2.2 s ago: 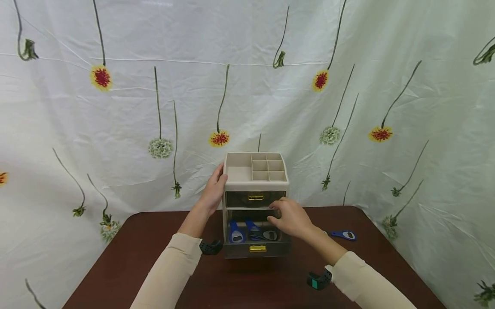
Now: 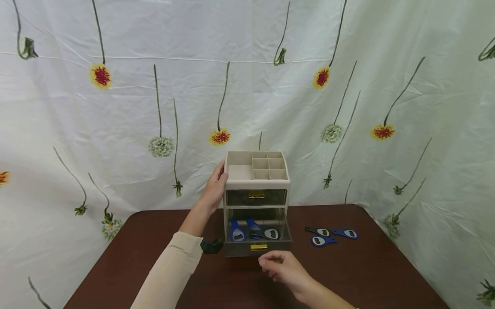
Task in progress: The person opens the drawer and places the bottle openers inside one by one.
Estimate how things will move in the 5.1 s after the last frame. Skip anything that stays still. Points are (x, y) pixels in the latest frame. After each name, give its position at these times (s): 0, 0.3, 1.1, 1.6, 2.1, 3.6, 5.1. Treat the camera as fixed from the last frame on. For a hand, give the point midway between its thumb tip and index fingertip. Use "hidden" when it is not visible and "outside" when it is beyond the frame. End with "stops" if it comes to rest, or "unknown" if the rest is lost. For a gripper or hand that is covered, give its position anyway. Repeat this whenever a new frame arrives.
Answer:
smoky plastic drawer with gold handle: (258, 238) (258, 238) (257, 233) (256, 230) (257, 226) (256, 220) (256, 215)
right hand: (248, 260) (248, 251) (247, 242) (247, 238) (248, 233) (245, 221) (244, 215)

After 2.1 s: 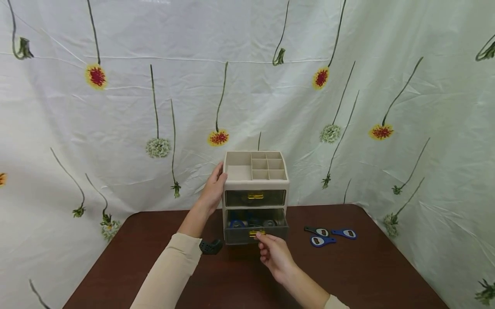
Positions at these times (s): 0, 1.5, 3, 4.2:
smoky plastic drawer with gold handle: (256, 227) (255, 221) (255, 216) (255, 217)
right hand: (247, 234) (244, 222) (243, 216) (241, 231)

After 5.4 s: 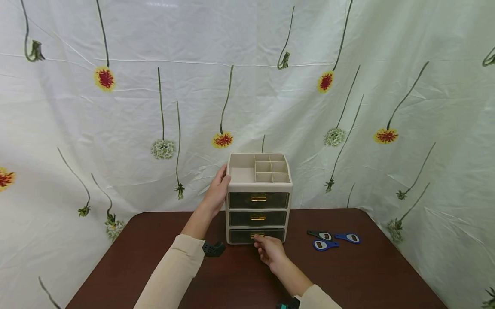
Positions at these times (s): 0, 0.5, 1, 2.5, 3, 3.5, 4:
smoky plastic drawer with gold handle: (257, 236) (257, 238) (257, 242) (259, 255) stops
right hand: (245, 236) (245, 241) (245, 246) (247, 263) (247, 268) (247, 272) (254, 276)

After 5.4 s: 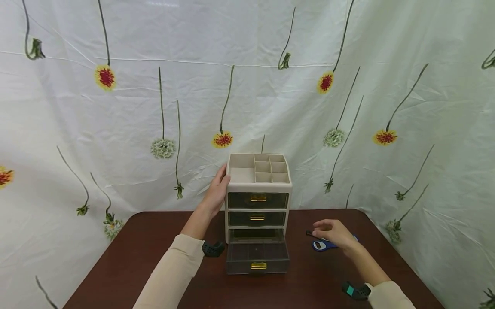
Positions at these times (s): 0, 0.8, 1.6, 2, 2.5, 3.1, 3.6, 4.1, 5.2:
blue bottle opener: (324, 245) (321, 245) (321, 244) (322, 240) (315, 235) (291, 235) (262, 244) (244, 246) (241, 251)
right hand: (302, 230) (305, 243) (304, 244) (305, 239) (298, 235) (273, 236) (245, 246) (227, 249) (239, 242)

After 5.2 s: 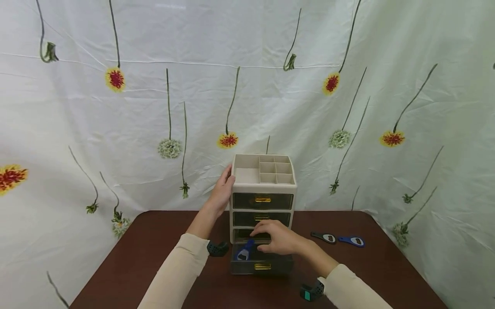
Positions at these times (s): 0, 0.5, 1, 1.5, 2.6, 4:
black bottle opener: (324, 237) (324, 237) (324, 237) (324, 237) (324, 234) (318, 223)
right hand: (243, 242) (270, 234) (293, 224) (302, 220) (312, 234) (304, 224)

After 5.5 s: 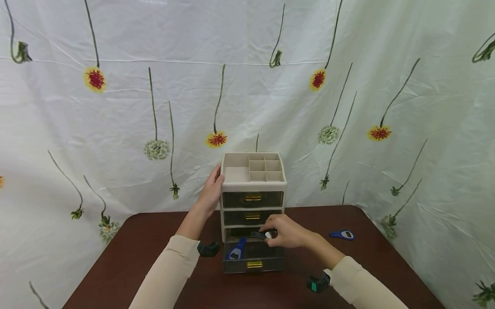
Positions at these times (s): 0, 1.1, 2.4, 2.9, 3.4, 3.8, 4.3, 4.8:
right hand: (253, 236) (249, 235) (286, 223) (304, 219) (321, 224) (327, 227) (328, 234) (327, 235)

